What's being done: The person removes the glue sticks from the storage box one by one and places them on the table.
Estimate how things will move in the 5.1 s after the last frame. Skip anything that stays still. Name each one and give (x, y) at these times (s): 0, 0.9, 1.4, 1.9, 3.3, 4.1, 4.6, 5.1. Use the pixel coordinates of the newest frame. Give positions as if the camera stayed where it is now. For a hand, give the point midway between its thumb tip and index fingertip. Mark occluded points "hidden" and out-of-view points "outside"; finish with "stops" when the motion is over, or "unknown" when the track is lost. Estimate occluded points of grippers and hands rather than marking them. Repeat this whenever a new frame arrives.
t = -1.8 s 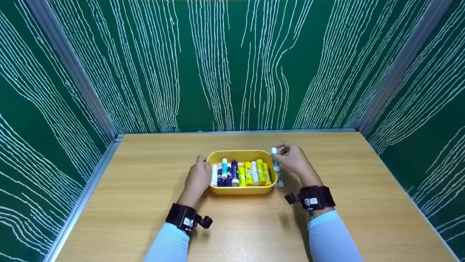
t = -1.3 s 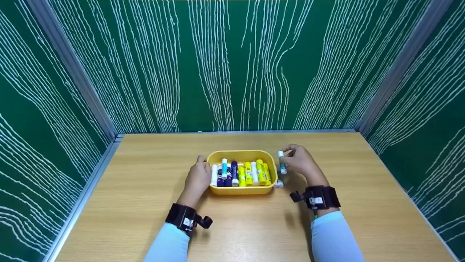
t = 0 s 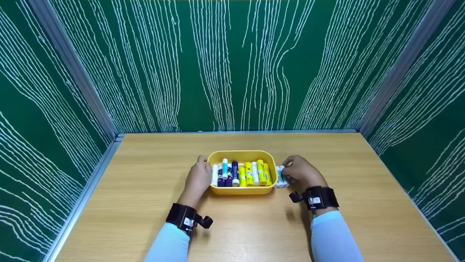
right hand: (291, 170) (292, 168) (293, 158) (275, 152) (232, 163) (232, 165) stops

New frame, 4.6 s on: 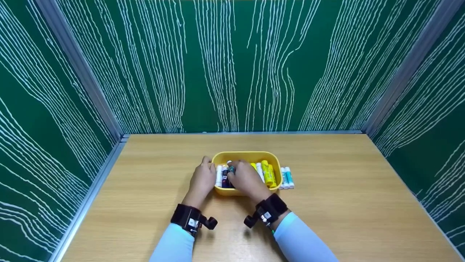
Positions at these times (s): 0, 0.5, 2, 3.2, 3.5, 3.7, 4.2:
teal and white glue stick: (231, 169) (232, 170) (243, 159) (278, 151) (286, 154) (292, 158) (297, 168)
right hand: (238, 167) (238, 169) (250, 153) (286, 144) (294, 147) (299, 151) (304, 162)

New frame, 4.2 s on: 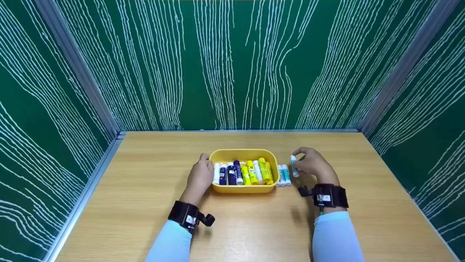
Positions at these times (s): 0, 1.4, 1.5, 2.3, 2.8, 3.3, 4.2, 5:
right hand: (301, 160) (298, 168) (298, 167) (301, 156) (284, 150) (273, 156) (268, 165) (269, 165)

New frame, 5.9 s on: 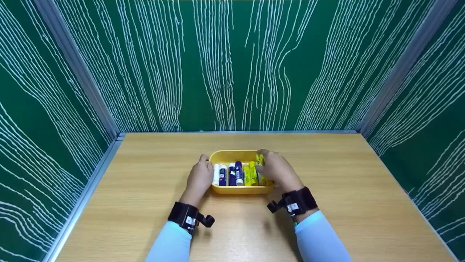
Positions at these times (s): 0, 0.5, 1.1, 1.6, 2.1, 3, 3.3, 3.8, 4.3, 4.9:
yellow glue stick: (261, 164) (270, 157) (292, 159) (299, 169) (296, 173) stops
right hand: (267, 158) (277, 152) (298, 151) (304, 162) (303, 166) (304, 164) (305, 158) (277, 155) (259, 168) (255, 171)

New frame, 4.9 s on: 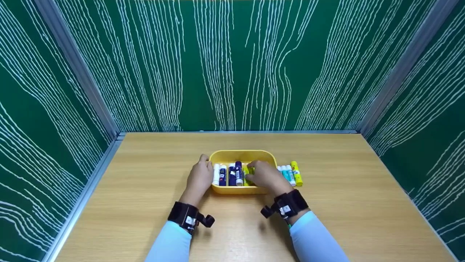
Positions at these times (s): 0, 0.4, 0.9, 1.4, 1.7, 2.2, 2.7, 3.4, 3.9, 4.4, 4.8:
yellow glue stick: (246, 175) (246, 175) (245, 175) (243, 173) (240, 173) (244, 168) (250, 163) (262, 155) (274, 151) (282, 152) (290, 153)
right hand: (255, 171) (254, 171) (253, 168) (250, 170) (247, 172) (250, 163) (257, 157) (269, 150) (280, 146) (289, 144) (296, 145)

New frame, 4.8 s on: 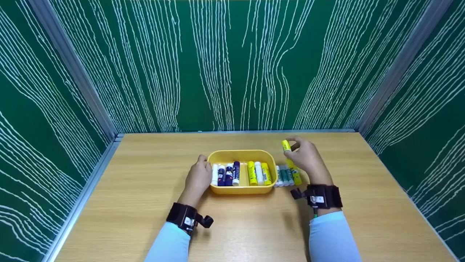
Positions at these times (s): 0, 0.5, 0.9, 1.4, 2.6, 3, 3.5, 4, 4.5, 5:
yellow glue stick: (288, 152) (297, 157) (300, 162) (303, 167) stops
right hand: (295, 145) (304, 149) (307, 154) (309, 158) (310, 159) (300, 150) (276, 152) (262, 159) (257, 165) (253, 170)

